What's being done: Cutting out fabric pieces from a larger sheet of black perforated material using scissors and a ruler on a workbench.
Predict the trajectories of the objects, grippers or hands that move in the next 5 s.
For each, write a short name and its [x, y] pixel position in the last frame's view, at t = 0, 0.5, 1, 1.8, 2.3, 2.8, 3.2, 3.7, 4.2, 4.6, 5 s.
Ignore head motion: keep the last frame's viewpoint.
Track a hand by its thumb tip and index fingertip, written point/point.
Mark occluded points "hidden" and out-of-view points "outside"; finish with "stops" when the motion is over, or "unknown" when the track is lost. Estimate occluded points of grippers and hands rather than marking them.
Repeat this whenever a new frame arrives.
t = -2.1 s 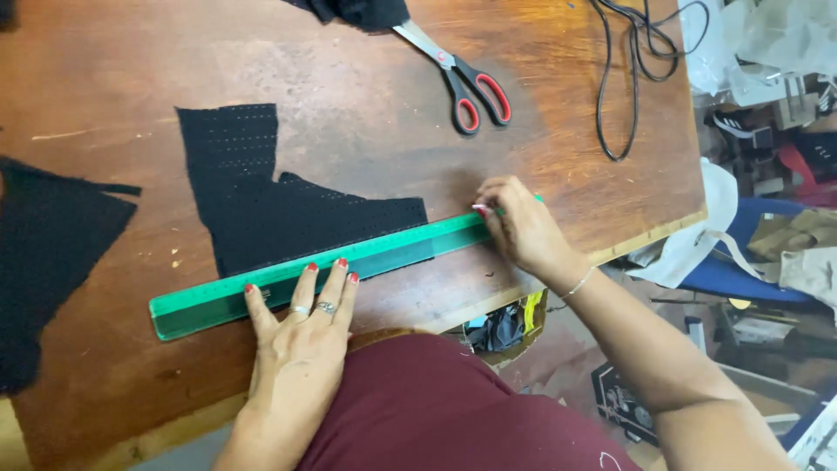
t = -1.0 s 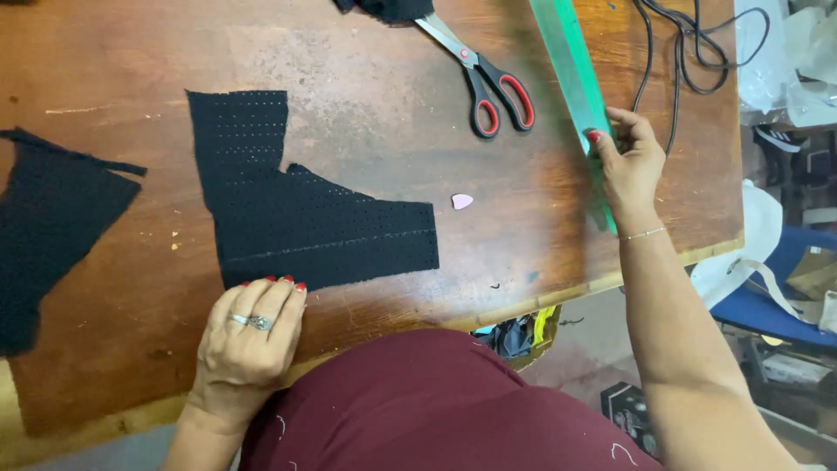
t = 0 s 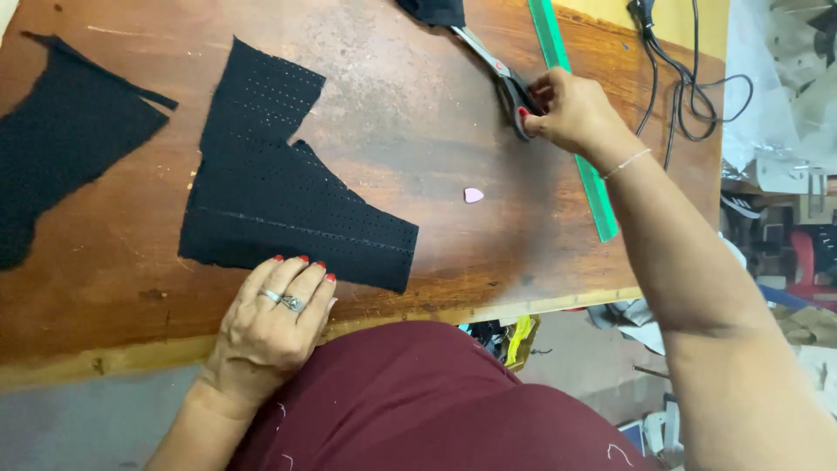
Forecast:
red and black scissors: [506, 79] [540, 265] [479, 264] [474, 261] [458, 257] [468, 255] [449, 251] [428, 249] [413, 248] [408, 247] [399, 243]
L-shaped black perforated fabric piece: [275, 190] [266, 180] stops
left hand: [333, 290]/[332, 281] [335, 293]/[356, 270] [378, 308]/[392, 270] [376, 308]/[389, 269] [360, 291]/[385, 268] [342, 308]/[337, 256] [345, 307]/[338, 258] [343, 302]/[332, 257] [323, 300]/[290, 248] [309, 308]/[283, 246] [309, 308]/[285, 244]
right hand: [524, 122]/[534, 93] [541, 316]/[538, 270] [489, 309]/[486, 266] [482, 306]/[488, 267] [465, 305]/[471, 261] [477, 303]/[499, 265] [457, 298]/[467, 259] [436, 297]/[463, 258] [418, 299]/[445, 253] [414, 303]/[437, 253] [408, 294]/[424, 252]

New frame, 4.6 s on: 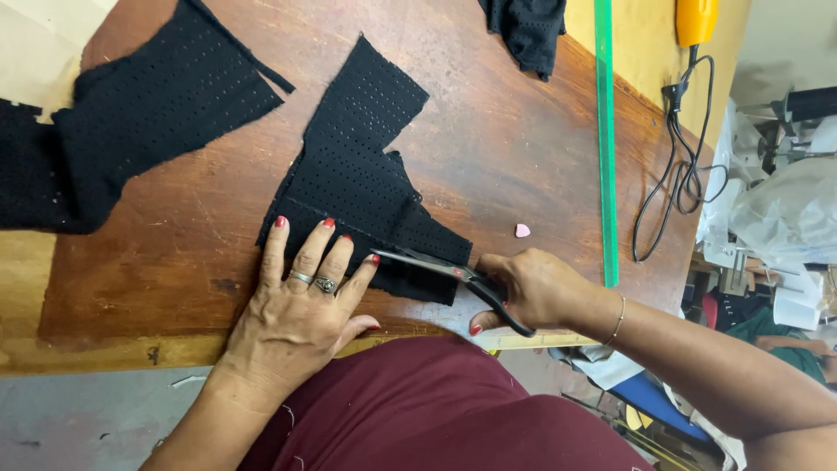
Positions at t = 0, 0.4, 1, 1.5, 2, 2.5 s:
red and black scissors: [468, 276] [461, 271] [433, 260] [407, 250] [387, 240] [381, 228]
L-shaped black perforated fabric piece: [356, 187] [357, 190] [354, 182] [348, 181] [345, 177] [342, 172]
right hand: [469, 331]/[488, 284] [464, 321]/[477, 281] [434, 320]/[473, 276] [412, 317]/[450, 267] [394, 308]/[432, 253] [388, 296]/[424, 238]

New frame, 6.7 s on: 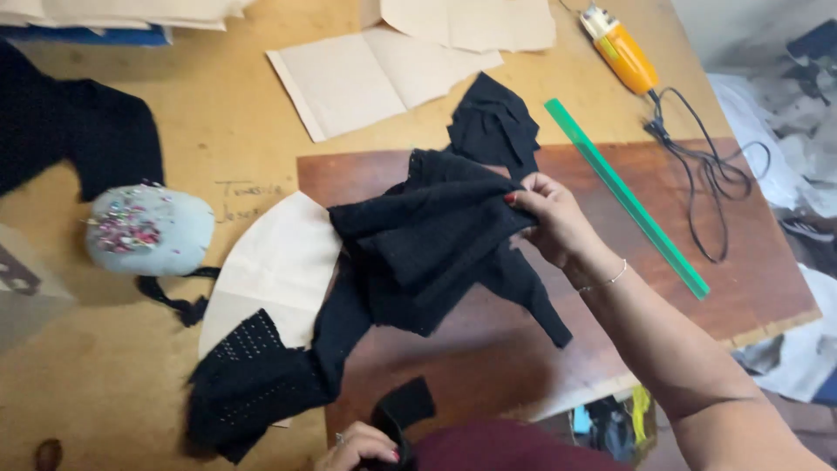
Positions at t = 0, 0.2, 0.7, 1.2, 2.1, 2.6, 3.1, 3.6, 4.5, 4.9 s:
black fabric strip: [399, 416] [411, 423] [429, 433] [445, 439] [566, 266] hidden hidden hidden hidden hidden
stack of black perforated fabric pieces: [425, 235] [439, 266] [445, 263] [453, 261] [474, 216] [465, 235] [462, 247] [499, 266] [553, 319] [558, 346]
folded black perforated fabric: [59, 124] [59, 124] [59, 124] [59, 124] [59, 124] [59, 124] [59, 124] [59, 124] [9, 108] [176, 117]
small black fabric scrap: hidden hidden hidden hidden hidden hidden [113, 151] [113, 151] [135, 149] [256, 167]
left hand: [385, 465]/[396, 461] [411, 465]/[418, 469] outside outside [565, 273]/[554, 256] [426, 282]/[415, 266] [454, 289]/[432, 263] [453, 300]/[445, 264] [127, 144]/[41, 121] [231, 175]/[221, 139]
right hand: [507, 195]/[527, 199] [511, 285]/[513, 270] [449, 335]/[445, 301] [459, 328]/[457, 319] [613, 187]/[604, 179] [485, 282]/[473, 253] [496, 224]/[511, 219] [560, 224]/[542, 227] [620, 292]/[605, 288] [615, 354]/[599, 345]

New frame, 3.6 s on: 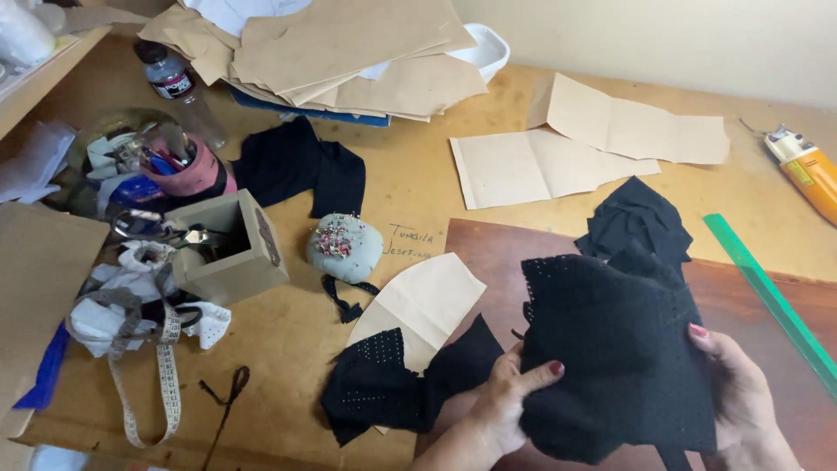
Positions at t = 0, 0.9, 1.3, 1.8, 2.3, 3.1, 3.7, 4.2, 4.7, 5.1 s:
stack of black perforated fabric pieces: [615, 353] [677, 458] outside outside outside outside outside outside outside outside
folded black perforated fabric: [288, 160] [297, 154] [381, 174] [430, 197] [428, 193] [554, 176] [556, 390] [559, 434] [529, 457] [554, 449]
small black fabric scrap: [340, 183] [349, 187] [421, 217] [472, 238] stops
left hand: [560, 364]/[559, 333] [345, 185]/[306, 163] [402, 218]/[402, 192] [431, 266]/[431, 257] [422, 207]/[376, 210] [533, 194]/[520, 173] [520, 374]/[509, 344] outside outside [509, 454]/[531, 451]
right hand: [696, 334]/[673, 331] [786, 458]/[761, 446] outside outside outside outside outside outside outside outside

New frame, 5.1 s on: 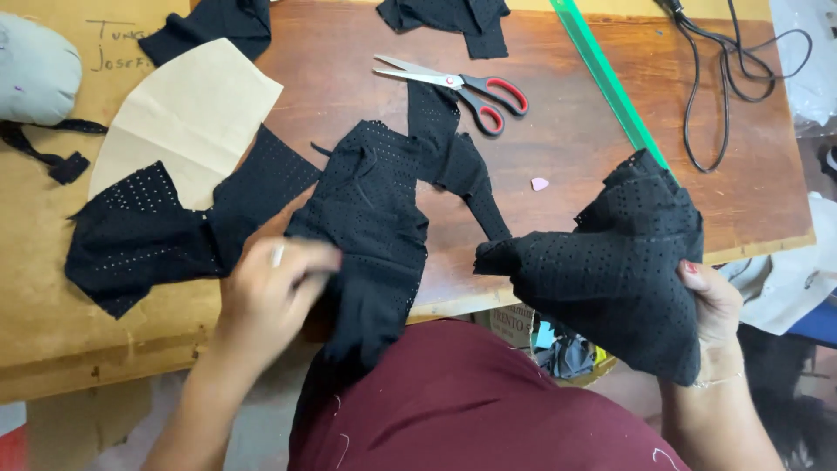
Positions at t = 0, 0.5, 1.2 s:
stack of black perforated fabric pieces: [621, 268] [617, 163] [351, 165]
folded black perforated fabric: [366, 249] [375, 194] hidden
left hand: [316, 268]/[333, 257] [312, 238]/[294, 218] [225, 167]/[342, 168]
right hand: [683, 272]/[652, 240] [615, 181]/[616, 143] [391, 227]/[368, 167]

